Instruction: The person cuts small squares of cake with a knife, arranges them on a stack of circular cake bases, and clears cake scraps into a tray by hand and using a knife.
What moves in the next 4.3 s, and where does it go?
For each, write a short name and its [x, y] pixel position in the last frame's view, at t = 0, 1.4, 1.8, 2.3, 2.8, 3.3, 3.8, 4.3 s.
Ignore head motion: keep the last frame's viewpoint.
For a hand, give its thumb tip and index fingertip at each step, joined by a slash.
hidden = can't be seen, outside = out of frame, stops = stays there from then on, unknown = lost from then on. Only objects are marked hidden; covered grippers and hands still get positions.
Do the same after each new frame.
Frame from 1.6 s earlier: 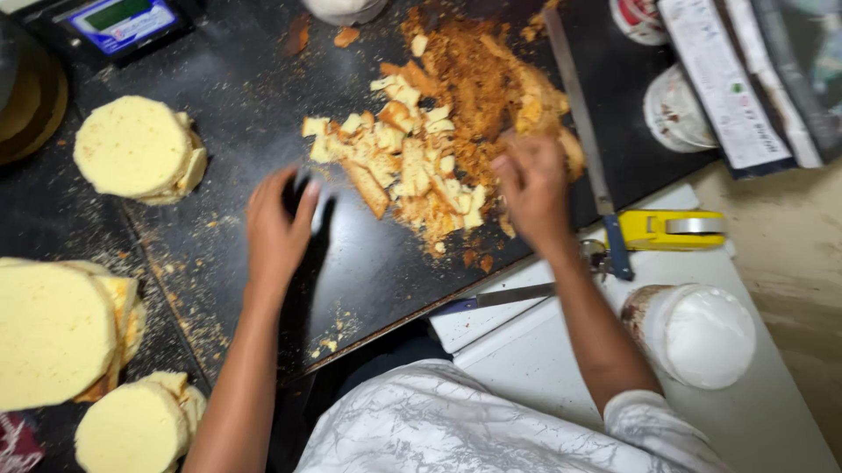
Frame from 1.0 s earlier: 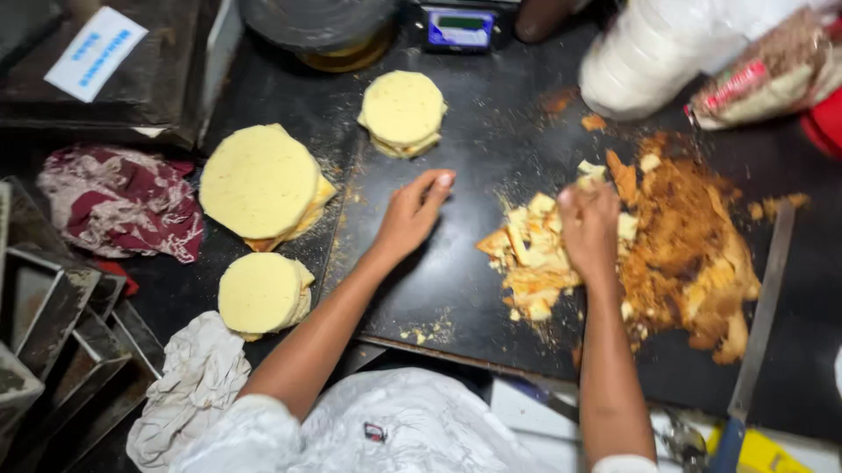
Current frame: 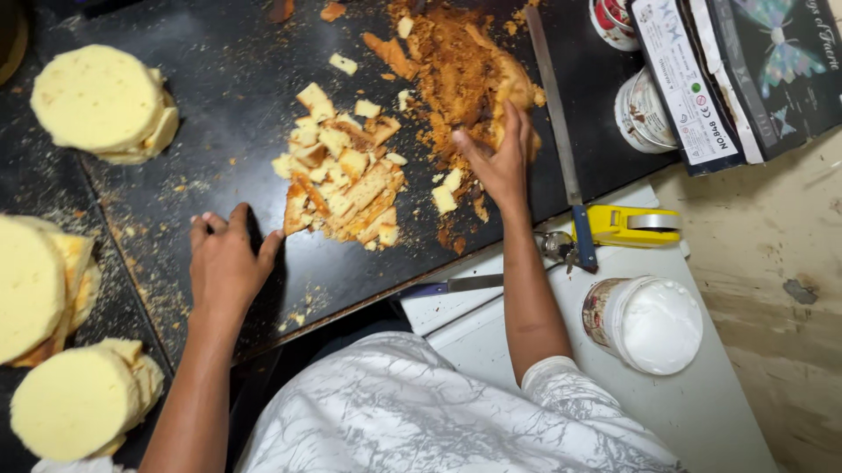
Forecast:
pile of brown cake crust trimmings: [471, 85] [453, 109] [469, 74] stops
left hand: [281, 235]/[242, 204] [257, 275]/[232, 251] [198, 374]/[179, 346] outside outside outside outside outside
right hand: [457, 140]/[510, 102] [441, 118]/[454, 81] [318, 182]/[328, 156] [25, 439]/[8, 380] outside outside outside outside

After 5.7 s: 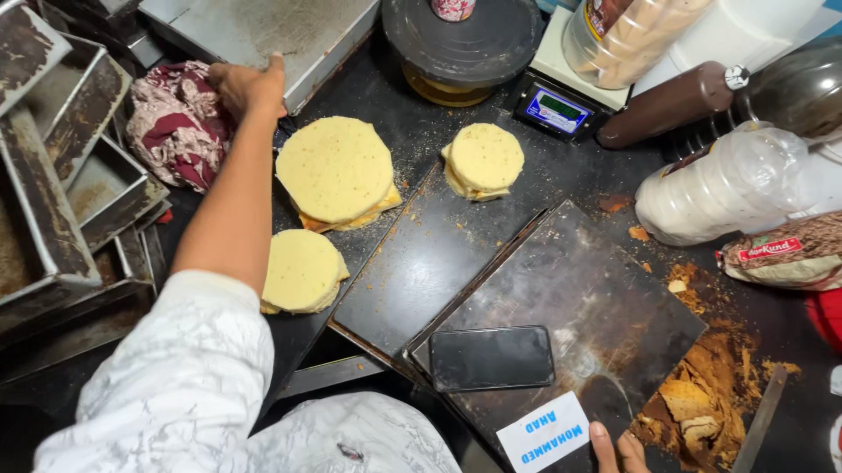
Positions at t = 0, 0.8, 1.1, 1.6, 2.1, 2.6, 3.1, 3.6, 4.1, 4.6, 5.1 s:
stack of dark baking trays with phone and name card: [559, 335] [555, 335] [579, 379] [579, 379] [579, 379] [579, 379] [579, 379] [575, 358] [576, 259] outside outside
shallow silver baking tray: [270, 33] [314, 85] [332, 106] [499, 272] outside outside outside stops
left hand: [273, 60]/[227, 72] [226, 38]/[193, 35] [262, 113]/[235, 103] [365, 244]/[366, 205] [628, 409]/[631, 360] [548, 357]/[543, 313] [515, 339]/[503, 267] [504, 322]/[497, 280] [486, 219]/[472, 173] outside outside
right hand: [600, 426]/[603, 418] [616, 423]/[625, 417] [634, 441]/[649, 431] outside/[750, 463] outside outside outside [623, 458]/[629, 427] [640, 366]/[660, 331] [441, 11]/outside outside

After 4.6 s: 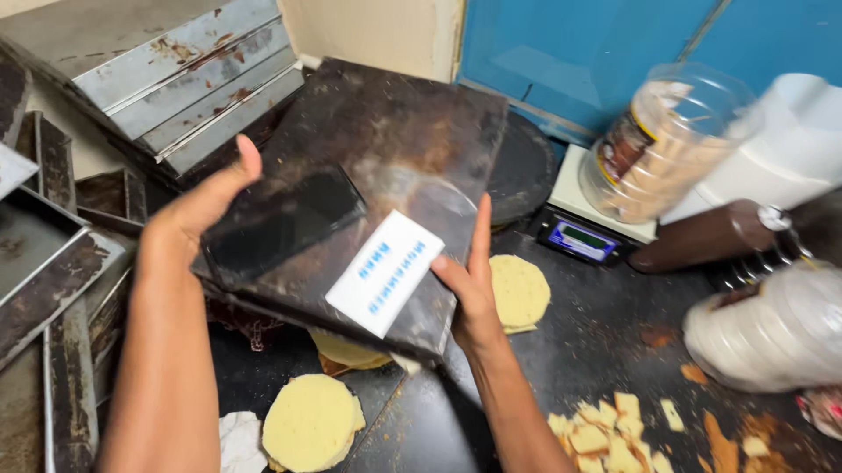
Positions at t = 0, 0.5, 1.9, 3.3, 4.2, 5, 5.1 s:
stack of dark baking trays with phone and name card: [362, 204] [274, 92] hidden hidden hidden hidden hidden
left hand: [262, 146]/[269, 155] [179, 14]/[192, 38] [424, 300]/[427, 246] outside outside outside outside
right hand: [441, 260]/[486, 193] [344, 122]/[380, 91] [515, 420]/[530, 372] outside outside outside outside

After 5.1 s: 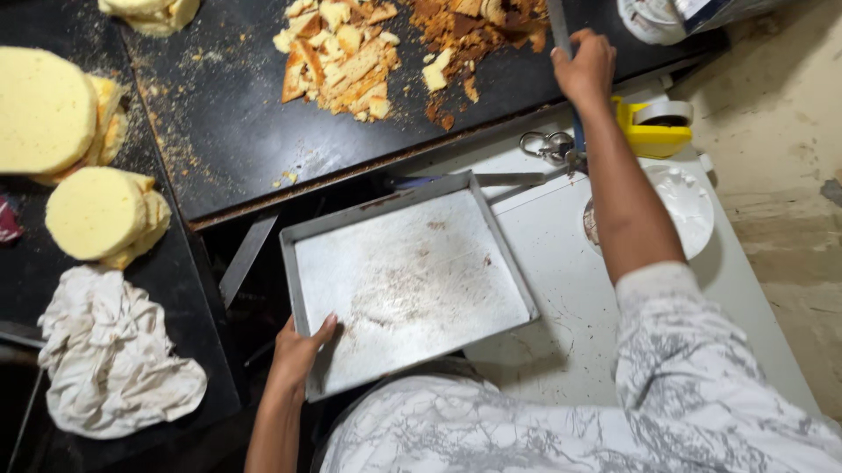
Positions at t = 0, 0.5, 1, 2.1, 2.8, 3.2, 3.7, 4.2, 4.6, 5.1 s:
long serrated knife with blue handle: [562, 37] [577, 54] [536, 29] [514, 138] [538, 122] [555, 111] [502, 110] [531, 83] outside outside
shallow silver baking tray: [405, 282] [404, 271] [406, 268] [440, 250] [438, 251] [426, 251] [417, 253] [413, 245] [401, 219] [383, 191]
pile of pale cake scraps: [339, 55] [339, 55] [339, 55] [339, 55] [339, 55] [339, 55] [364, 87] [364, 69] stops
pile of brown cake crust trimmings: [480, 26] [480, 26] [471, 20] [460, 106] [460, 106] [460, 106] [451, 90] [445, 76] stops
left hand: [336, 318]/[321, 309] [338, 300]/[323, 290] [342, 292]/[325, 290] [365, 269]/[345, 274] [365, 270]/[342, 275] [355, 271]/[335, 277] [349, 265]/[342, 269] [354, 246]/[345, 249] [362, 232]/[344, 238] [363, 224]/[344, 221]
right hand: [553, 50]/[571, 41] [565, 46]/[578, 27] [537, 31]/[532, 4] [517, 131]/[516, 133] unknown

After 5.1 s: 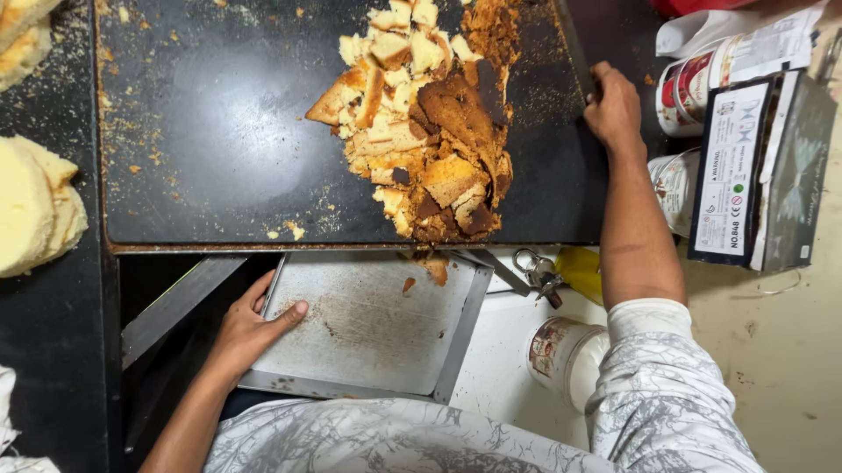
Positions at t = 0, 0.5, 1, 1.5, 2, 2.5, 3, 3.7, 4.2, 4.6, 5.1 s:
long serrated knife with blue handle: [583, 79] [523, 82] [525, 177] [445, 290] [557, 87] [404, 115] [545, 185] [532, 237] [533, 203] stops
shallow silver baking tray: [366, 322] [363, 319] [373, 343] [364, 343] [366, 326] [370, 330] [374, 339] [376, 319] [334, 358] [338, 356] [321, 366]
pile of pale cake scraps: [379, 92] [378, 101] [369, 133] [345, 147] [348, 111] [348, 191] [357, 305] [347, 305] [305, 342] [313, 339] [302, 350]
pile of brown cake crust trimmings: [460, 145] [463, 141] [458, 170] [364, 254] [370, 261] [365, 275] [396, 276] [378, 262] [336, 289] [341, 283] [326, 295]
left hand: [309, 309]/[279, 273] [304, 299]/[284, 266] [305, 322]/[285, 286] [300, 317]/[286, 287] [305, 298]/[278, 262] [303, 316]/[274, 271] [307, 332]/[278, 277] [302, 338]/[282, 293] [254, 384]/[238, 347] [254, 375]/[240, 341] [245, 404]/[207, 356]
right hand: [595, 92]/[595, 71] [552, 108]/[539, 86] [533, 212]/[542, 185] [454, 350]/[457, 316] [568, 123]/[566, 97] [430, 130]/[416, 118] [557, 235]/[553, 205] [551, 295]/[549, 263] [518, 259]/[534, 241] [489, 293]/[492, 283] [454, 258]/[462, 257]

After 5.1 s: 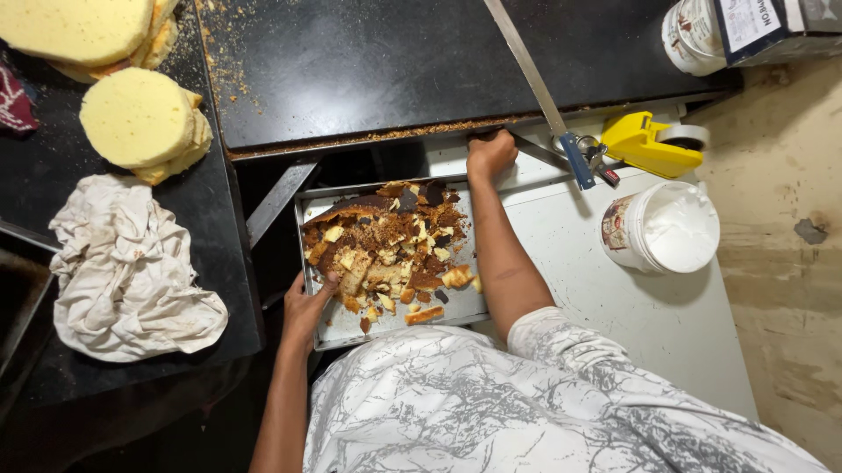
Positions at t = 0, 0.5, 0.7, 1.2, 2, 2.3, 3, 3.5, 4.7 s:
long serrated knife with blue handle: [526, 63] [526, 63] [526, 63] [526, 63] [526, 63] [536, 79] [629, 17] outside outside
shallow silver baking tray: [392, 259] [403, 255] [411, 244] [414, 223] [410, 217] [426, 230] [422, 216] [417, 232] [426, 208]
pile of pale cake scraps: [379, 265] [384, 258] [391, 249] [394, 228] [386, 223] [403, 232] [399, 231] [397, 252] [411, 225]
pile of brown cake crust trimmings: [392, 236] [402, 230] [409, 220] [410, 202] [406, 204] [419, 203] [420, 189] [410, 206] [420, 182]
left hand: [337, 278]/[307, 272] [332, 259]/[323, 257] [339, 246]/[334, 246] [353, 215]/[345, 216] [350, 217]/[339, 216] [354, 229]/[351, 234] [353, 208]/[340, 214] [347, 217]/[330, 230] [361, 194]/[348, 211]
right hand: [477, 146]/[484, 142] [477, 157]/[475, 150] [484, 159]/[487, 141] [452, 166]/[478, 130] [403, 161]/[412, 157] [517, 82]/[538, 70] [621, 27]/[631, 18] outside outside

